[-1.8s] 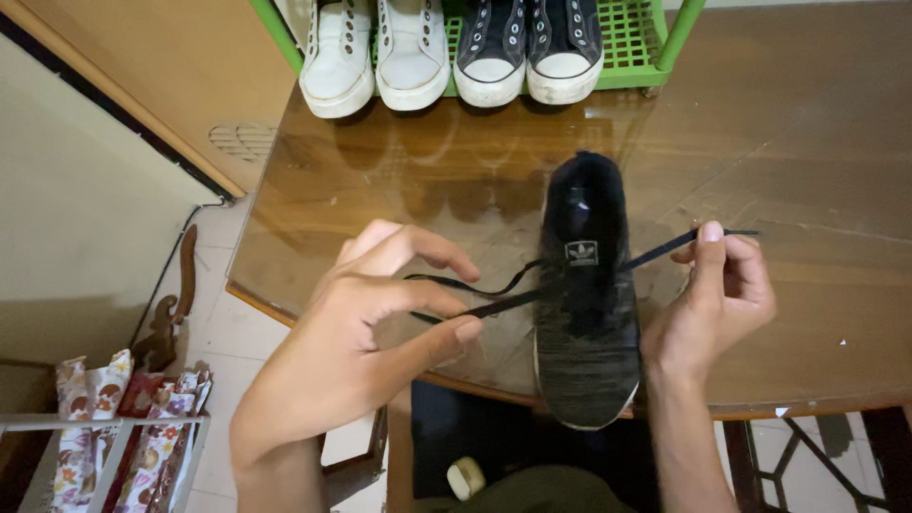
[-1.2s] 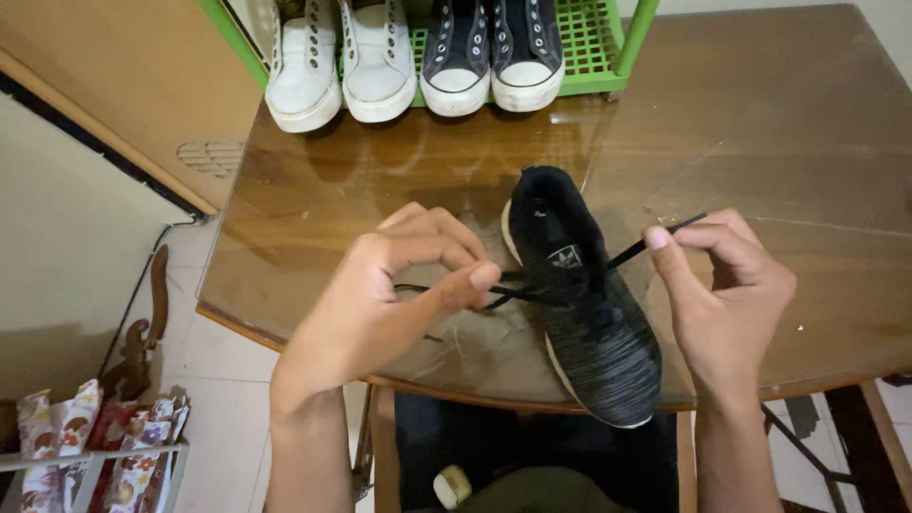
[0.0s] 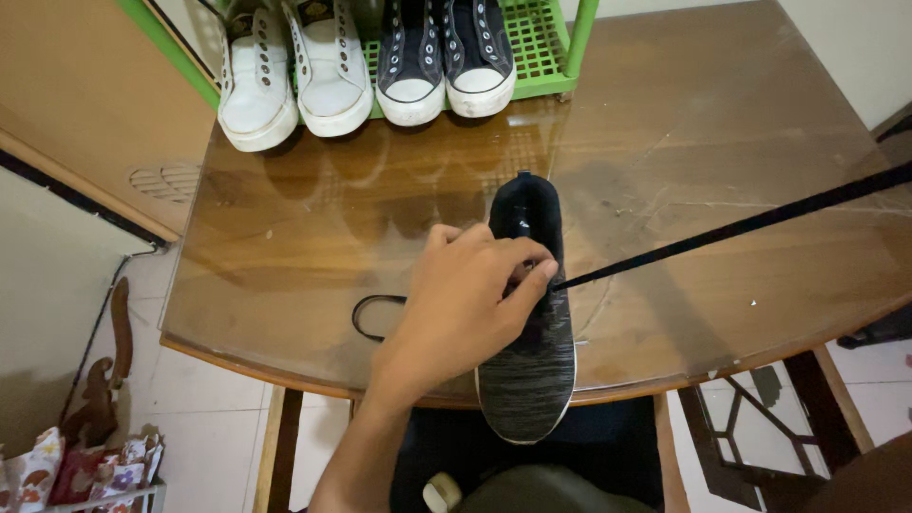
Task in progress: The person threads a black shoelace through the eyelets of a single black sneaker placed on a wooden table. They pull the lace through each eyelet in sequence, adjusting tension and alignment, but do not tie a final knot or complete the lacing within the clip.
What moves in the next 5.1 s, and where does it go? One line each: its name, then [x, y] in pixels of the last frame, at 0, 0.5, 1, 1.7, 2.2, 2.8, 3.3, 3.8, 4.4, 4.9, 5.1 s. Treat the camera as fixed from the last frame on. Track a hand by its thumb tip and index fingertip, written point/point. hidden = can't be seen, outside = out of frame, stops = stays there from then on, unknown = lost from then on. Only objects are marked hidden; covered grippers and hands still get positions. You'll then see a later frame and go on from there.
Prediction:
black knit sneaker: [526, 311] [528, 311] [524, 305] [523, 312] [518, 312] [521, 309] [517, 307] [516, 302] stops
black shoelace: [670, 251] [642, 215] [615, 180] [466, 232] [451, 232] [462, 222] [419, 231] [386, 236] [344, 245] [450, 278] [446, 301]
left hand: [551, 273]/[548, 274] [567, 290]/[576, 270] [557, 254]/[536, 251] [500, 247]/[504, 244] [481, 243]/[480, 253] [472, 221]/[476, 225] [365, 205]/[378, 202] [241, 197]/[258, 186] [116, 211]/[136, 202] [423, 289]/[425, 286] [527, 322]/[521, 313]

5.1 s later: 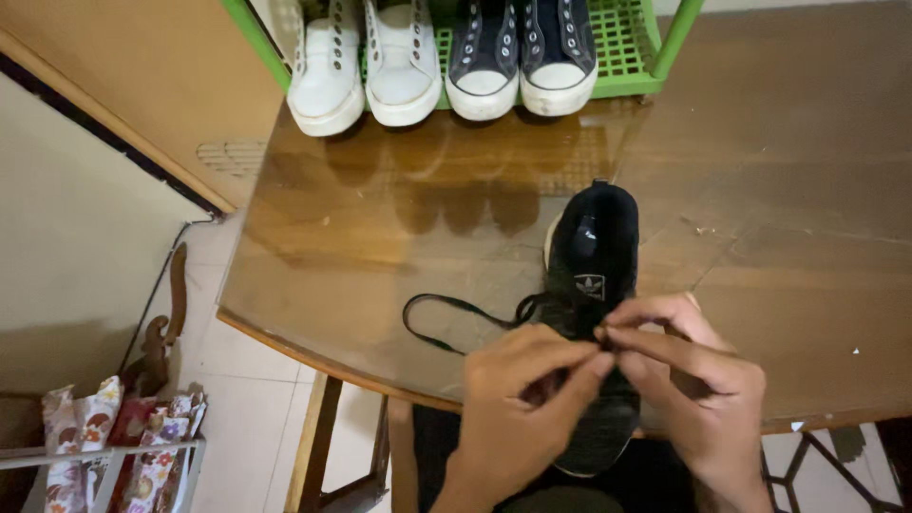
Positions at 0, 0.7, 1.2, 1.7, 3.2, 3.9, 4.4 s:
black knit sneaker: [591, 325] [600, 326] [602, 326] [595, 328] [549, 326] [546, 315] [558, 283]
black shoelace: [513, 319] [545, 302] [480, 305] [543, 285] [501, 308] [524, 289] [487, 257]
left hand: [607, 359]/[600, 348] [602, 295]/[560, 275] [591, 306]/[567, 282] [557, 283]/[548, 273] [370, 313]/[366, 295] [527, 306]/[506, 303] [440, 272]/[433, 268]
right hand: [620, 361]/[609, 334] [622, 304]/[622, 294] [604, 305]/[593, 288] [597, 301]/[596, 298] [677, 253]/[662, 281] [554, 262]/[557, 277] [597, 262]/[603, 275]

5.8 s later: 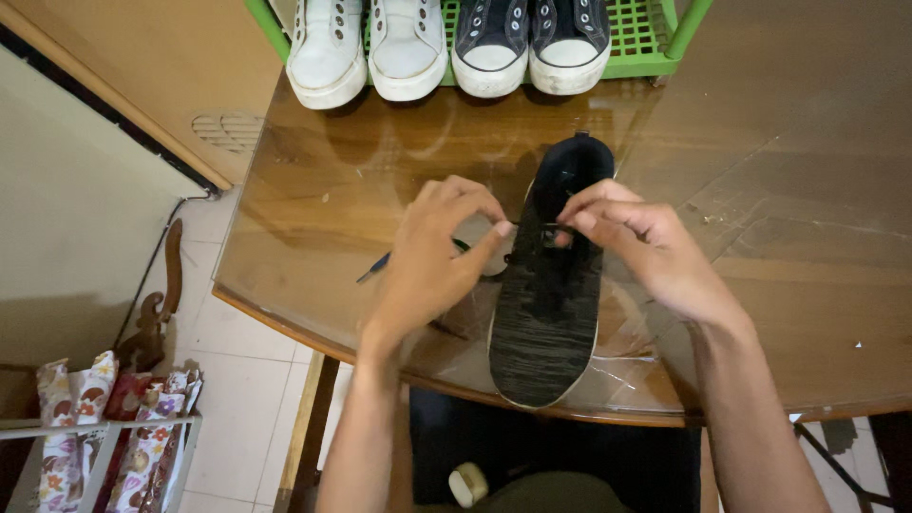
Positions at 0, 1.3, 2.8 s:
black shoelace: [492, 271] [501, 240] [492, 216]
left hand: [503, 231]/[495, 222] [512, 243]/[512, 227] [470, 203]/[454, 215]
right hand: [582, 222]/[562, 234] [571, 259]/[564, 243] [581, 229]/[563, 237]

